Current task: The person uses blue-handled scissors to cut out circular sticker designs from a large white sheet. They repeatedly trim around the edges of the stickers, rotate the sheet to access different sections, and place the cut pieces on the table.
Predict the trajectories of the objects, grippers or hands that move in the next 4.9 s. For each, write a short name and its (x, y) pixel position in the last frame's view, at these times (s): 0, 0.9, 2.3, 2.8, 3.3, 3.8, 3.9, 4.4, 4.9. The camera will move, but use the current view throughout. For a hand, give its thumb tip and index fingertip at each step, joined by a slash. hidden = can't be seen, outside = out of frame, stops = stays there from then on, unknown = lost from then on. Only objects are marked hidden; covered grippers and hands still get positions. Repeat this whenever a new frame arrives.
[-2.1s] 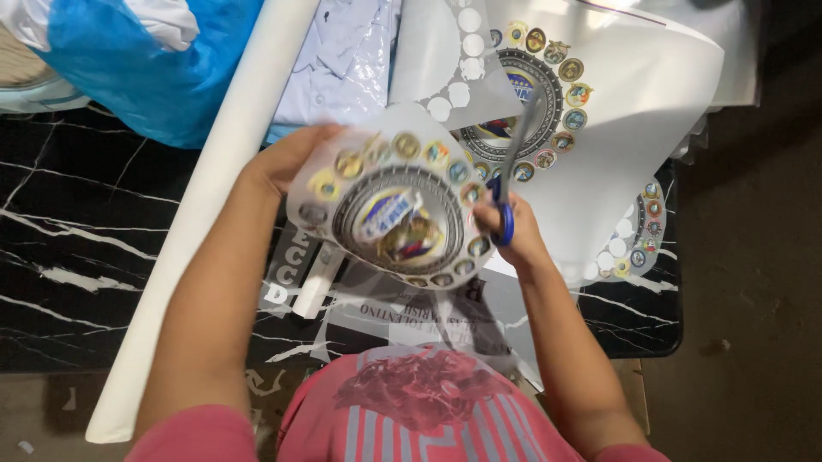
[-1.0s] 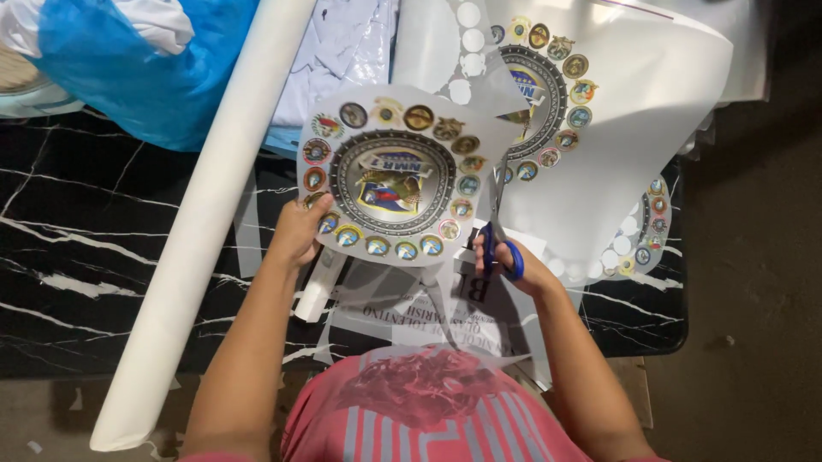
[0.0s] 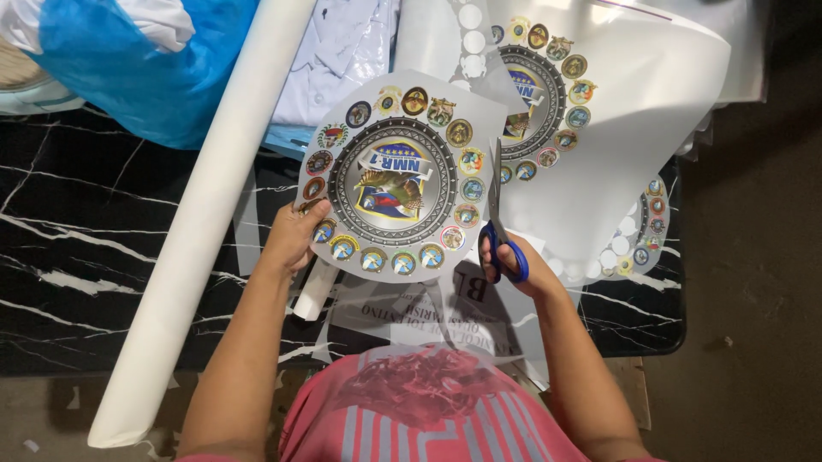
blue-handled scissors: (496, 226) (502, 235) (512, 242) (507, 241) (506, 241) (510, 240) stops
round emblem sticker cutout: (393, 182) (392, 208) (386, 228) (389, 238) (389, 246) (387, 244) (391, 244) (388, 251) (391, 258)
left hand: (326, 205)/(331, 197) (319, 211)/(325, 204) (315, 224)/(328, 211) (322, 227)/(335, 215) (326, 229)/(340, 219) (328, 224)/(344, 214) (330, 226)/(346, 217) (331, 229)/(344, 223) (338, 234)/(352, 231)
right hand: (504, 248)/(487, 251) (518, 260)/(494, 258) (529, 276)/(518, 270) (531, 274)/(511, 266) (533, 274)/(510, 267) (525, 274)/(518, 266) (533, 274)/(517, 268) (530, 280)/(525, 265) (536, 276)/(524, 260)

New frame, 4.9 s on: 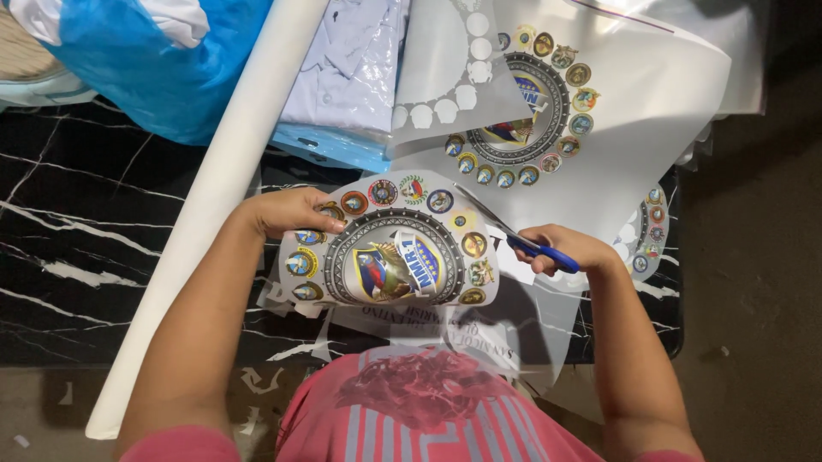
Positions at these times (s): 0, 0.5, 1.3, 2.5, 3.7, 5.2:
blue-handled scissors: (512, 235) (509, 238) (507, 234) (506, 159) (579, 203) (604, 245)
round emblem sticker cutout: (392, 254) (396, 261) (402, 267) (408, 223) (492, 173) (621, 249)
large translucent printed sticker sheet: (578, 151) (578, 151) (578, 151) (578, 151) (578, 151) (547, 194)
left hand: (339, 230)/(353, 227) (344, 239)/(361, 231) (353, 241)/(368, 235) (310, 151)/(362, 155) (415, 179)/(417, 175) (552, 274)/(570, 272)
right hand: (536, 274)/(524, 259) (535, 278)/(516, 260) (528, 271)/(517, 257) (480, 184)/(486, 176) (549, 214)/(557, 214) (585, 245)/(582, 242)

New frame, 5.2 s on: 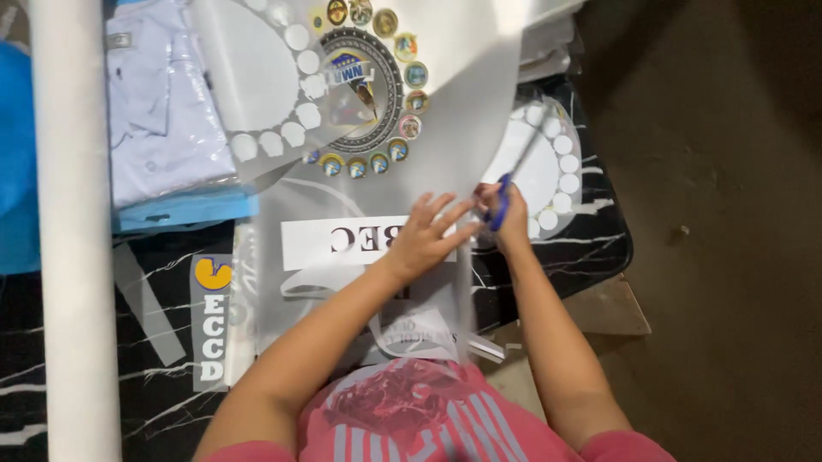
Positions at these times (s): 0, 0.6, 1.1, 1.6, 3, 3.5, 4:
blue-handled scissors: (506, 182) (569, 160) (620, 64) (377, 278) (335, 255) (332, 243) (326, 242)
large translucent printed sticker sheet: (392, 167) (390, 161) (401, 129) (391, 140) (366, 155) (375, 158) (362, 160)
squarish emblem sticker piece: hidden hidden (215, 94) (210, 122) (211, 135) (206, 136) (202, 143)
left hand: (455, 234)/(468, 226) (280, 158)/(273, 137) (232, 177)/(211, 159) (228, 207)/(222, 223) (281, 218)/(284, 212) (287, 206)/(300, 194) (283, 214)/(301, 203)
right hand: (488, 189)/(487, 187) (538, 170)/(551, 166) (594, 82)/(610, 70) (376, 256)/(367, 273) (333, 265)/(327, 284) (341, 248)/(325, 271) (326, 245)/(320, 267)

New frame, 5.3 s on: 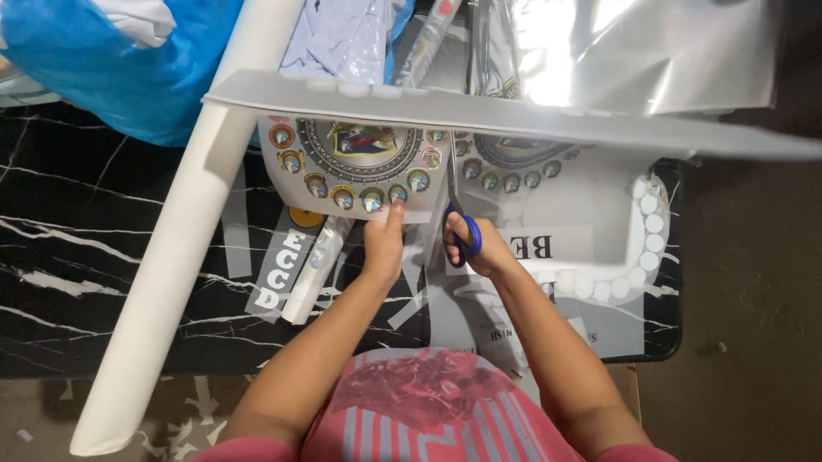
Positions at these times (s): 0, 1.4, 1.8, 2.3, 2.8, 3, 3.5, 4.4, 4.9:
blue-handled scissors: (456, 208) (483, 154) (477, 157) (492, 125) (503, 92) (503, 77) (568, 69) (522, 198) (479, 253)
large translucent printed sticker sheet: (546, 173) (557, 171) (563, 175) (584, 178) (594, 168) (603, 171) (614, 154) stops
squarish emblem sticker piece: (360, 141) (378, 124) (377, 120) (390, 122) (396, 131) (397, 136) (416, 156) (376, 127) (369, 116)
left hand: (399, 204)/(411, 204) (413, 210)/(426, 204) (415, 208)/(431, 205) (418, 213)/(431, 212) (419, 222)/(427, 220) (420, 225)/(426, 227) (387, 233)/(391, 238) (293, 166)/(302, 145) (276, 128)/(284, 121)
right hand: (455, 214)/(448, 231) (491, 157)/(470, 186) (483, 159)/(469, 180) (499, 127)/(481, 150) (509, 96)/(484, 117) (505, 78)/(483, 104) (538, 92)/(538, 94) (527, 214)/(502, 214) (496, 272)/(464, 275)

